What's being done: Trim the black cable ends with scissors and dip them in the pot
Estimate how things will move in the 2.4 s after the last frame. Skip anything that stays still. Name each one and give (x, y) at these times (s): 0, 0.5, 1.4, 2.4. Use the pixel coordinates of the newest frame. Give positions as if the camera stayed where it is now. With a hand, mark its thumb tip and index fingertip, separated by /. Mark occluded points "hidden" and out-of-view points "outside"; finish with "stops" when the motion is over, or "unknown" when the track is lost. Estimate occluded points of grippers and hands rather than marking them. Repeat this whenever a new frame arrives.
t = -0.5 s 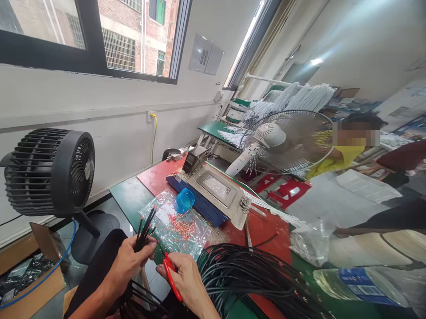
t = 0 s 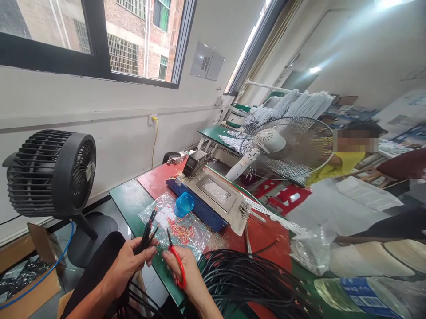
left hand: (157, 246)/(158, 245) (158, 250)/(160, 251) (160, 250)/(157, 262) (159, 247)/(158, 254)
right hand: (163, 251)/(170, 268) (163, 244)/(163, 264) (166, 247)/(163, 265) (162, 249)/(160, 263)

